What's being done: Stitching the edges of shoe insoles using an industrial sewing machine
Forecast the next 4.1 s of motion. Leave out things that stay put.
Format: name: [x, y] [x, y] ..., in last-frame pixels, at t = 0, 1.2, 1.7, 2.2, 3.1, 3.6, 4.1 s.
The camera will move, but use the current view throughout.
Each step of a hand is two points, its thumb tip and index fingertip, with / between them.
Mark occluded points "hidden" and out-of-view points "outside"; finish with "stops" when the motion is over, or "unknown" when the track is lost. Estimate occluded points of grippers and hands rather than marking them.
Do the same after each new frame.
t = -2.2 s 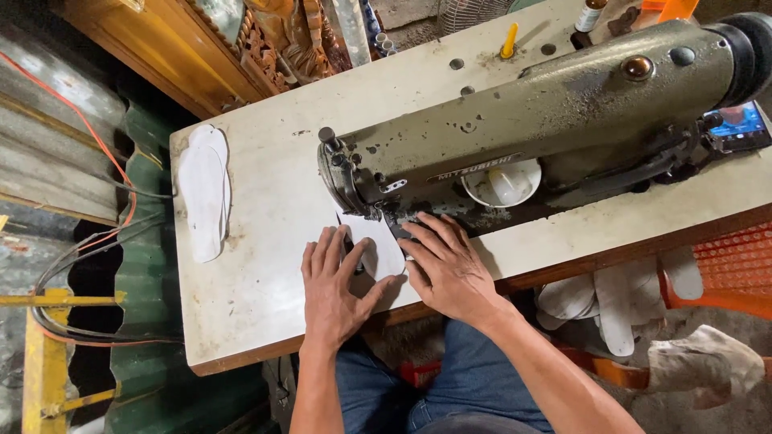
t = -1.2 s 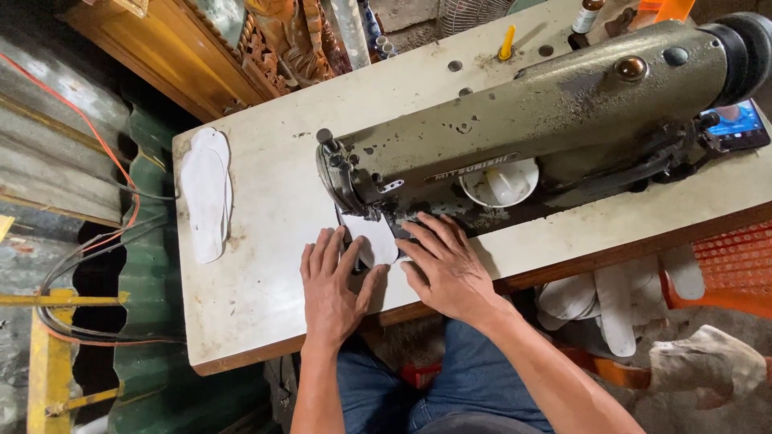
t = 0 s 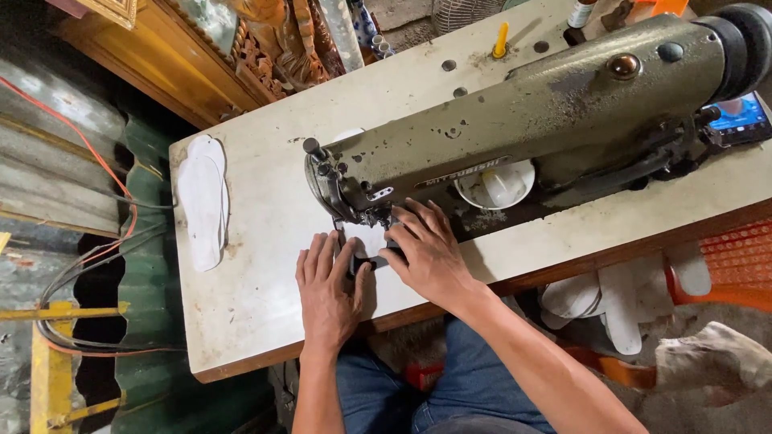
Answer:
white fabric insole with dark edge: [362, 235] [360, 228] [361, 221] [308, 208] [354, 269] [359, 280] [365, 280]
left hand: [369, 265]/[353, 242] [345, 218]/[344, 193] [345, 218]/[344, 186] [337, 238]/[327, 218] [366, 311]/[355, 287] [381, 338]/[364, 310] [391, 350]/[378, 323]

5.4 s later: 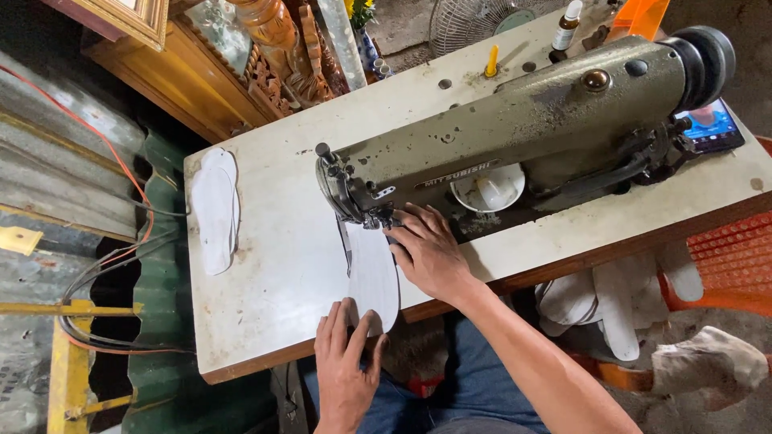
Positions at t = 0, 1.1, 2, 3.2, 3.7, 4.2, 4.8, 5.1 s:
white fabric insole with dark edge: [372, 270] [371, 265] [371, 261] [369, 257] [370, 255] [370, 252] stops
left hand: [383, 340]/[372, 312] [374, 331]/[366, 307] [370, 324]/[364, 303] [372, 317]/[363, 294] [373, 311]/[363, 289] [371, 308]/[364, 287] [371, 303]/[364, 282] [371, 301]/[364, 280]

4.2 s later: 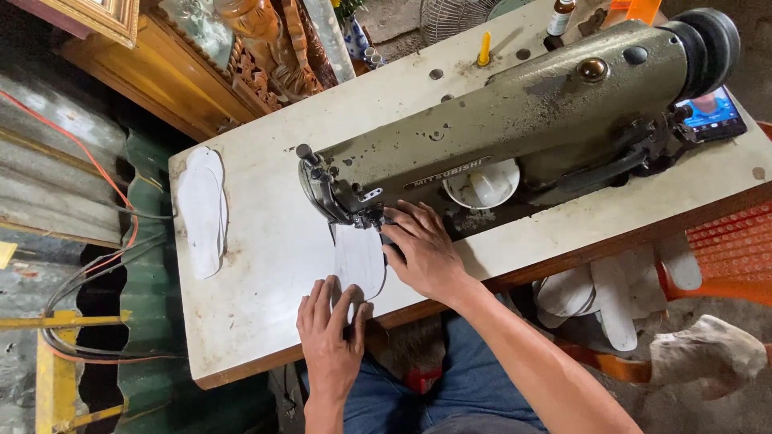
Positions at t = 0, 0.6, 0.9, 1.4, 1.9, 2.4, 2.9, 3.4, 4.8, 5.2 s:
left hand: [361, 310]/[354, 289] [361, 305]/[354, 284] [361, 302]/[354, 282] [363, 299]/[355, 279] [364, 297]/[356, 276] [362, 293]/[353, 274] [362, 287]/[353, 270] [362, 282]/[348, 261] stops

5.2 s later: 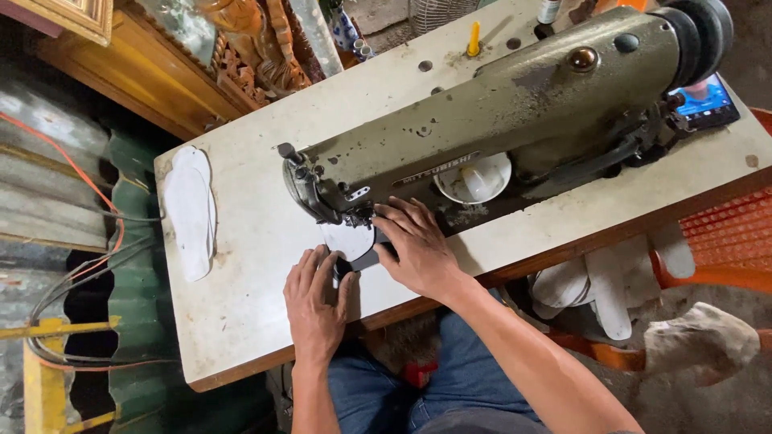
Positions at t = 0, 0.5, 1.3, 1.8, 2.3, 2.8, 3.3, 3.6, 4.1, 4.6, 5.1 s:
white fabric insole with dark edge: [347, 237] [345, 236] [341, 230] [314, 208] [302, 201] [292, 216] [292, 240] [308, 255] [331, 264] [365, 276] [374, 275]
left hand: [350, 277]/[337, 255] [351, 277]/[337, 254] [327, 226]/[319, 203] [329, 225]/[321, 209] [329, 227]/[319, 209] [330, 238]/[314, 223] [333, 249]/[318, 233] [342, 264]/[324, 249] [357, 293]/[339, 273] [388, 301]/[372, 277] [409, 312]/[383, 279]

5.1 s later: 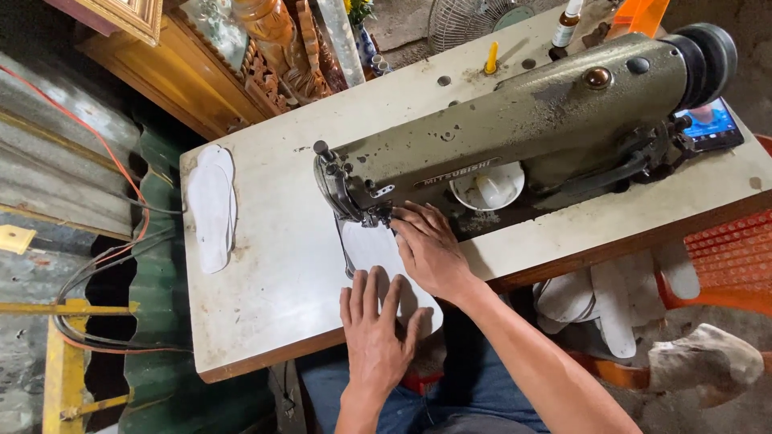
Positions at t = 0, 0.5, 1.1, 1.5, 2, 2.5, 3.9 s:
white fabric insole with dark edge: [390, 274] [389, 269] [385, 266] [380, 264] [378, 262] [375, 259] [375, 256]
left hand: [422, 311]/[398, 277] [437, 325]/[407, 286] [426, 326]/[400, 286] [415, 325]/[394, 286] [410, 324]/[392, 284] [405, 320]/[388, 280] [399, 314]/[380, 275]

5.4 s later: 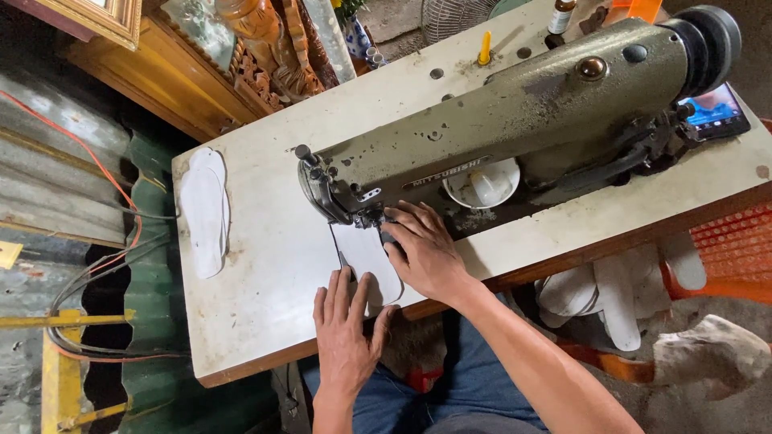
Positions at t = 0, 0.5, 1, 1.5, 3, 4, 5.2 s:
white fabric insole with dark edge: [365, 254] [366, 252] [365, 250] [364, 249] [366, 242] [366, 241] [369, 234]
left hand: [390, 310]/[368, 276] [392, 301]/[365, 263] [386, 297]/[363, 263] [382, 294]/[361, 263] [373, 281]/[358, 251] [371, 274]/[355, 245] [358, 257]/[347, 232]

